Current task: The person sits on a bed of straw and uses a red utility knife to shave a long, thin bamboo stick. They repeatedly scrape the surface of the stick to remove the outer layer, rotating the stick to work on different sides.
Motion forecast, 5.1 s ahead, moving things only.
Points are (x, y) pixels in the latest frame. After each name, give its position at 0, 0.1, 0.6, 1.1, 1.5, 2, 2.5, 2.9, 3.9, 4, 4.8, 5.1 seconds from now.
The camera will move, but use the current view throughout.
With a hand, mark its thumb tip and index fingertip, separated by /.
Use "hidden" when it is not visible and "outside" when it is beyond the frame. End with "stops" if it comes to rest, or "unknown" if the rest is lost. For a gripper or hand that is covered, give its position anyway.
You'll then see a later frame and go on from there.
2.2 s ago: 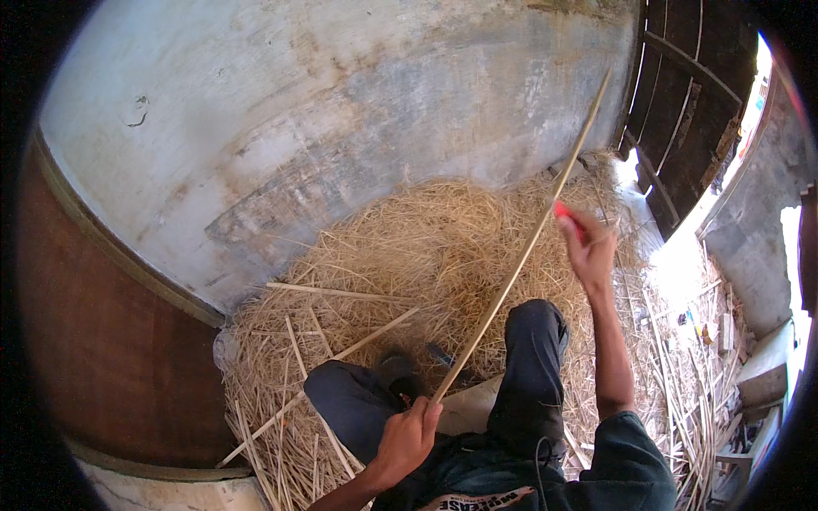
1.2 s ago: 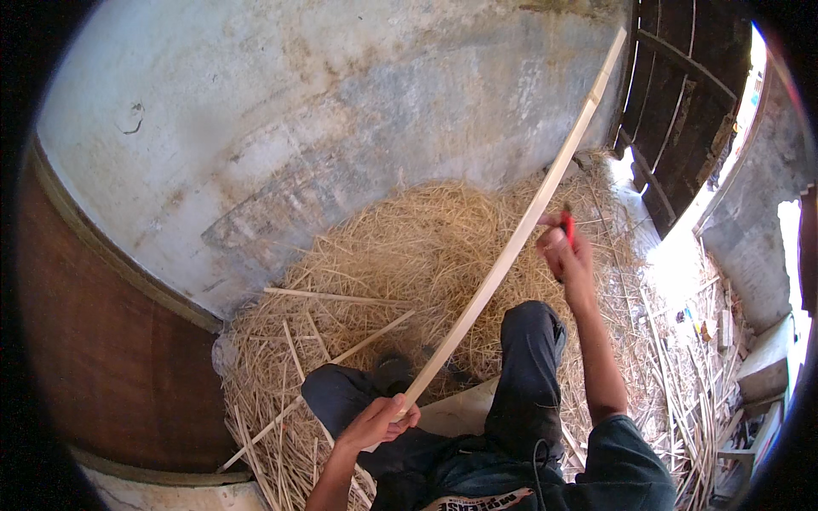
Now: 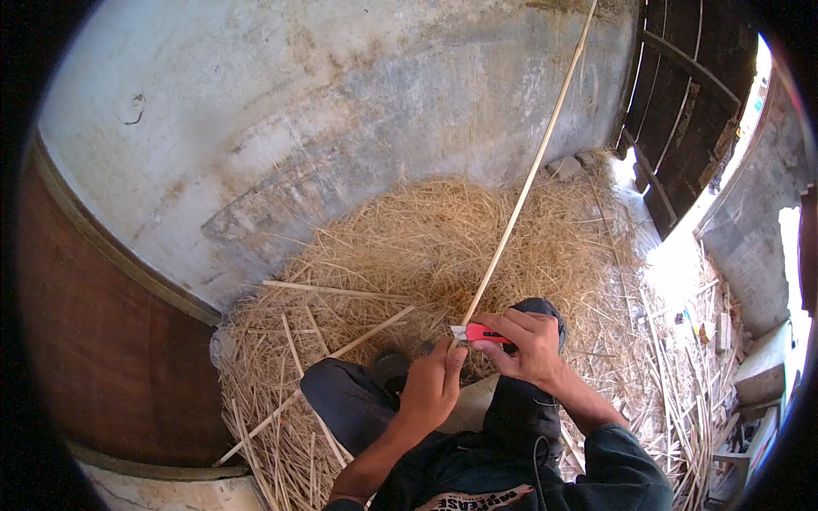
long thin bamboo strip: (527, 189) (529, 186) (521, 218) (511, 269) (520, 253) (536, 205) (529, 200) (519, 219) (522, 222) (533, 223) (518, 262) (511, 265)
red utility knife: (483, 333) (486, 329) (522, 266) (580, 192) (581, 189) (491, 321) (487, 315) (523, 264) (505, 299) (496, 310) (572, 203) (568, 198)
left hand: (464, 350)/(457, 354) (461, 350)/(453, 352) (439, 374)/(428, 381) (413, 417)/(401, 419) (415, 393)/(410, 390) (447, 361)/(449, 372) (447, 355)/(445, 382) (434, 376)/(428, 402) (431, 358)/(434, 385) (440, 358)/(438, 381) (426, 399)/(421, 419) (414, 403)/(416, 418)
right hand: (477, 345)/(479, 321) (480, 342)/(481, 317) (511, 272)/(514, 252) (573, 188)/(577, 183) (587, 193)/(570, 191) (481, 330)/(485, 307) (480, 327)/(487, 302) (515, 264)/(520, 245) (498, 305)/(504, 289) (485, 319)/(493, 300) (561, 206)/(565, 199) (572, 200)/(557, 208)

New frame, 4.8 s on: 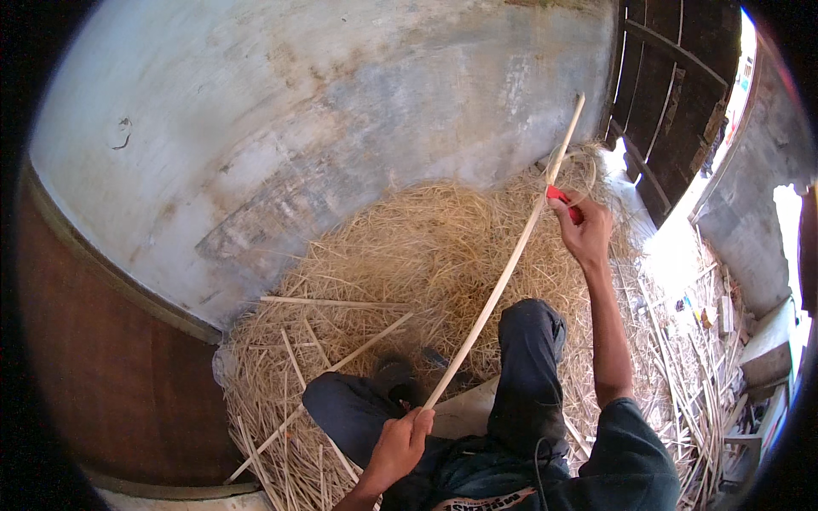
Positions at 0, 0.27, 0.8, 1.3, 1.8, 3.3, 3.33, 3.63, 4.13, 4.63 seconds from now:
long thin bamboo strip: (511, 266) (504, 269) (505, 255) (509, 195) (507, 188) (467, 279) (464, 282) (456, 281) (444, 310) (447, 314)
red utility knife: (562, 202) (558, 198) (594, 191) (461, 345) (468, 346) (577, 215) (576, 214) (555, 209) (515, 237) (516, 241)
left hand: (426, 408)/(423, 427) (415, 412)/(419, 426) (390, 416)/(391, 424) (455, 377)/(447, 382) (449, 368)/(449, 384) (348, 425)/(334, 427) (345, 427)/(331, 428) (328, 432)/(309, 421) (454, 343)/(427, 313) (463, 316)/(468, 306)
right hand: (552, 206)/(556, 199) (562, 199)/(548, 208) (603, 177)/(577, 184) (455, 357)/(462, 337) (463, 352)/(467, 336) (560, 201)/(549, 199) (556, 201)/(546, 200) (529, 204)/(524, 208) (485, 247)/(478, 252) (500, 248)/(501, 246)

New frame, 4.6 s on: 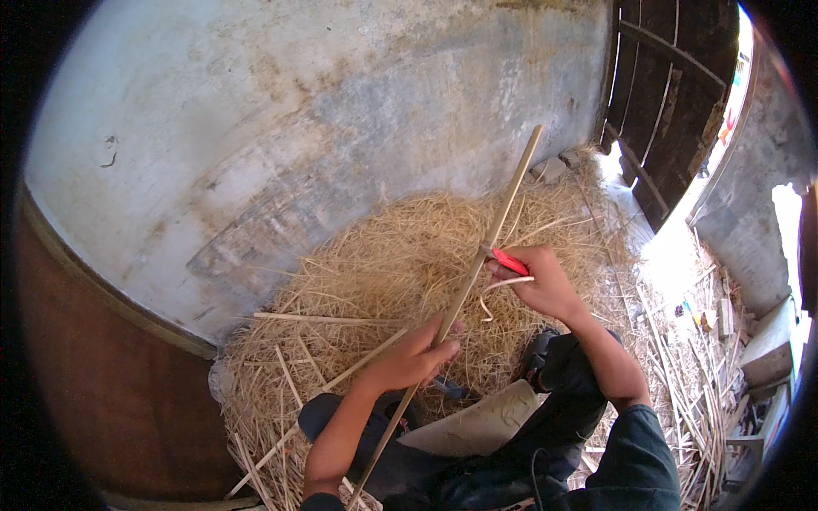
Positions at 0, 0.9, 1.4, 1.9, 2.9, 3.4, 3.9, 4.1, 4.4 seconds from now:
long thin bamboo strip: (438, 340) (427, 328) (430, 332) (433, 329) (434, 329) (419, 331) (425, 327) (445, 336) (440, 331)
red utility knife: (509, 262) (478, 265) (482, 249) (486, 258) (464, 281) (509, 253) (525, 222) (498, 238) (479, 256)
left hand: (454, 342)/(460, 330) (447, 323)/(438, 315) (452, 325)/(442, 320) (447, 321)/(437, 294) (447, 325)/(433, 294) (427, 321)/(437, 311) (429, 322)/(442, 339) (447, 327)/(461, 344) (435, 312)/(458, 337)
right hand: (492, 270)/(493, 268) (462, 271)/(473, 219) (461, 268)/(460, 257) (465, 272)/(458, 261) (485, 290)/(465, 275) (492, 279)/(482, 266) (503, 234)/(498, 229) (470, 254)/(463, 252) (453, 272)/(447, 269)

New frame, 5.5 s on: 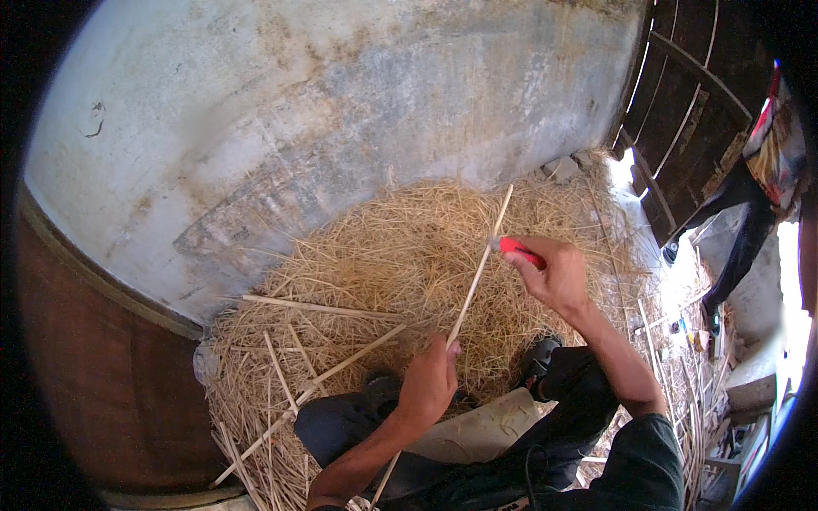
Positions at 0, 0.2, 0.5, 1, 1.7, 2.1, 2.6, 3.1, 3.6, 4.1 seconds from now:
long thin bamboo strip: (447, 351) (463, 358) (443, 351) (439, 348) (439, 343) (438, 341) (465, 366) (443, 342) (442, 348) (447, 351)
red utility knife: (519, 250) (580, 190) (507, 276) (482, 304) (513, 270) (471, 320) (572, 186) (483, 302) (488, 282) (570, 202)
left hand: (455, 351)/(449, 347) (466, 361)/(458, 360) (458, 344)/(449, 350) (453, 342)/(440, 346) (451, 343)/(440, 334) (452, 340)/(449, 340) (470, 365)/(464, 371) (448, 337)/(454, 358) (450, 339)/(448, 361) (455, 349)/(454, 376)
right hand: (514, 253)/(514, 238) (569, 191)/(575, 187) (503, 284)/(503, 265) (476, 316)/(478, 297) (506, 275)/(505, 259) (467, 329)/(469, 311) (563, 189)/(565, 185) (477, 310)/(474, 291) (479, 297)/(480, 281) (565, 203)/(565, 202)

